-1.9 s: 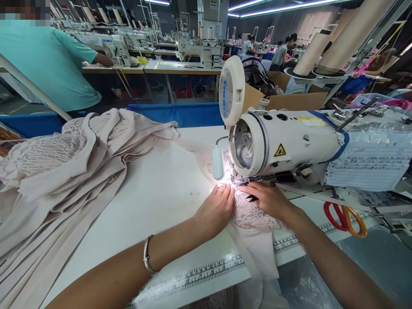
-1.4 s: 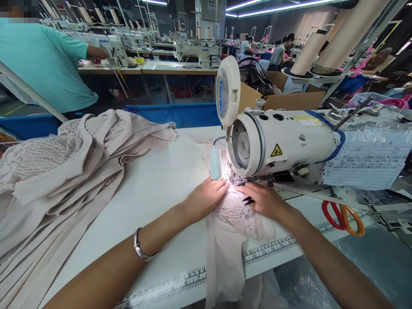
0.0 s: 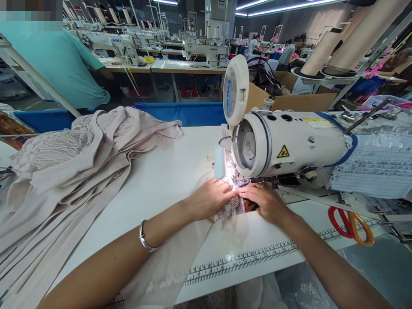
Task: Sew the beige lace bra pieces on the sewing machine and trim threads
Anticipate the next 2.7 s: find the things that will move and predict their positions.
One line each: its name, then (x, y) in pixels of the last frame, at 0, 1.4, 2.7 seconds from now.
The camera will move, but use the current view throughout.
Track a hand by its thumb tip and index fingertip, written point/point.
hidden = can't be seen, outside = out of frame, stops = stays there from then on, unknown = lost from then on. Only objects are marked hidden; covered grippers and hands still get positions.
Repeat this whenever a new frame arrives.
beige lace bra: (212, 193) (208, 181) (203, 169)
left hand: (229, 195)/(233, 197) (236, 203)/(232, 203) (217, 191)/(232, 187)
right hand: (257, 195)/(239, 195) (259, 200)/(245, 202) (261, 198)/(244, 199)

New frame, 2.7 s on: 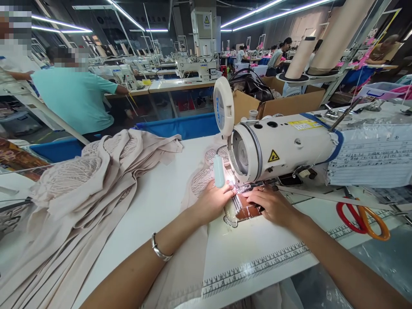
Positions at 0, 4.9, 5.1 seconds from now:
beige lace bra: (205, 179) (206, 169) (206, 169)
beige lace bra: (74, 174) (232, 245) (235, 257)
small black thread snips: (257, 208) (252, 268) (251, 271)
left hand: (221, 199)/(236, 193) (207, 235)/(215, 232) (192, 221)/(182, 202)
right hand: (265, 202)/(249, 204) (220, 270)/(236, 283) (241, 276)/(259, 287)

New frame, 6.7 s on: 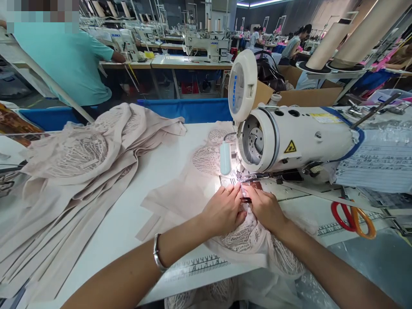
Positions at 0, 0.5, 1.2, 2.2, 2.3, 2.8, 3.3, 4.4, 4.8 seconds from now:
beige lace bra: (257, 236) (257, 236) (255, 231) (248, 218) (248, 217) (246, 210) (246, 206) (248, 202) (244, 199)
small black thread snips: (247, 200) (245, 200) (249, 198) (263, 208) (259, 206) (254, 199) (255, 199) (262, 202) (257, 194)
left hand: (245, 211)/(242, 192) (245, 209)/(241, 186) (236, 210)/(244, 201) (241, 209)/(240, 204) (243, 209)/(242, 202) (247, 213)/(241, 195) (246, 211)/(241, 194) (247, 210)/(243, 192) (242, 201)/(239, 188)
right hand: (250, 193)/(242, 188) (251, 194)/(240, 184) (253, 196)/(241, 189) (258, 204)/(257, 203) (259, 203)/(249, 192) (260, 199)/(242, 185) (261, 196)/(243, 188) (268, 195)/(248, 193) (260, 191)/(242, 187)

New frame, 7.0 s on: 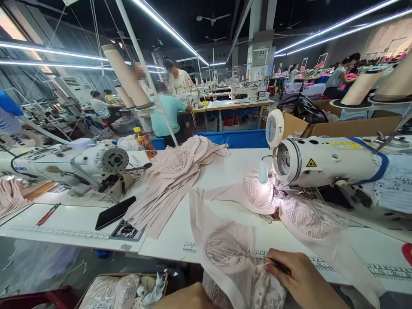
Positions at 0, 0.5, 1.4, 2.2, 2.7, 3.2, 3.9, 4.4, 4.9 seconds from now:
beige lace bra: (241, 266) outside outside outside outside outside outside stops
small black thread snips: (278, 266) outside outside outside outside outside outside outside outside
right hand: (255, 262)/(276, 276) outside outside outside outside outside outside (326, 307)/outside outside

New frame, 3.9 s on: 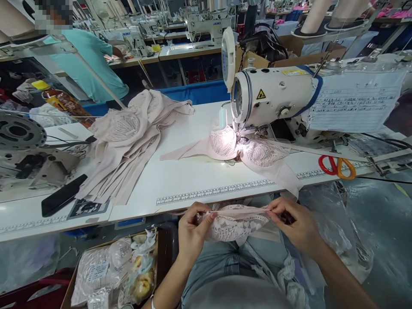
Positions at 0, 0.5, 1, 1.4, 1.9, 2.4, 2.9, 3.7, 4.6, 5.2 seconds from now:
beige lace bra: (237, 223) (239, 222) (238, 222) (248, 240) (251, 234) (252, 231) (252, 231) (250, 232) (249, 232) (280, 252)
small black thread snips: (286, 217) (284, 210) (291, 210) (263, 228) (277, 220) (275, 214) hidden hidden hidden hidden
left hand: (214, 210)/(211, 214) (213, 210)/(210, 213) (214, 215)/(209, 215) (257, 239)/(247, 240) (251, 225)/(241, 235) (251, 222)/(240, 234) (254, 216)/(249, 223) (252, 215)/(253, 221) (251, 215)/(251, 221) (259, 232)/(267, 212)
right hand: (269, 209)/(276, 219) (264, 205)/(265, 211) (271, 211)/(276, 217) (248, 230)/(251, 234) (257, 221)/(257, 224) (255, 212)/(266, 217) (255, 205)/(256, 214) (248, 210)/(250, 211) (265, 210)/(259, 216) (310, 288)/(311, 262)

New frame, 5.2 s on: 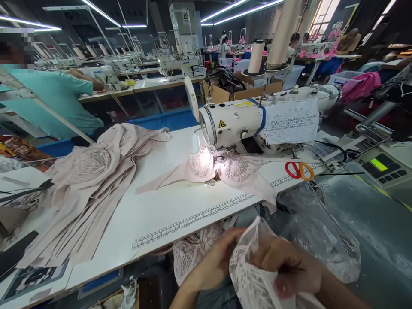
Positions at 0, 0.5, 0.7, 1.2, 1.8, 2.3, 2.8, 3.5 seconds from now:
beige lace bra: (261, 270) (212, 257) (218, 243) (218, 224) stops
small black thread snips: hidden (242, 233) (237, 230) (246, 219) (233, 161) (232, 164) (235, 165) (230, 171)
left hand: (243, 253)/(248, 228) (181, 262)/(180, 272) (197, 243)/(195, 247) (210, 199)/(217, 196) (209, 176)/(212, 179) (211, 174)/(213, 178) (211, 174)/(216, 170) (207, 170)/(214, 169)
right hand: (281, 304)/(286, 274) (233, 238)/(247, 242) (243, 229)/(240, 232) (241, 207)/(236, 213) (232, 158)/(232, 160) (232, 162)/(228, 161) (235, 163)/(227, 160) (236, 165)/(218, 165)

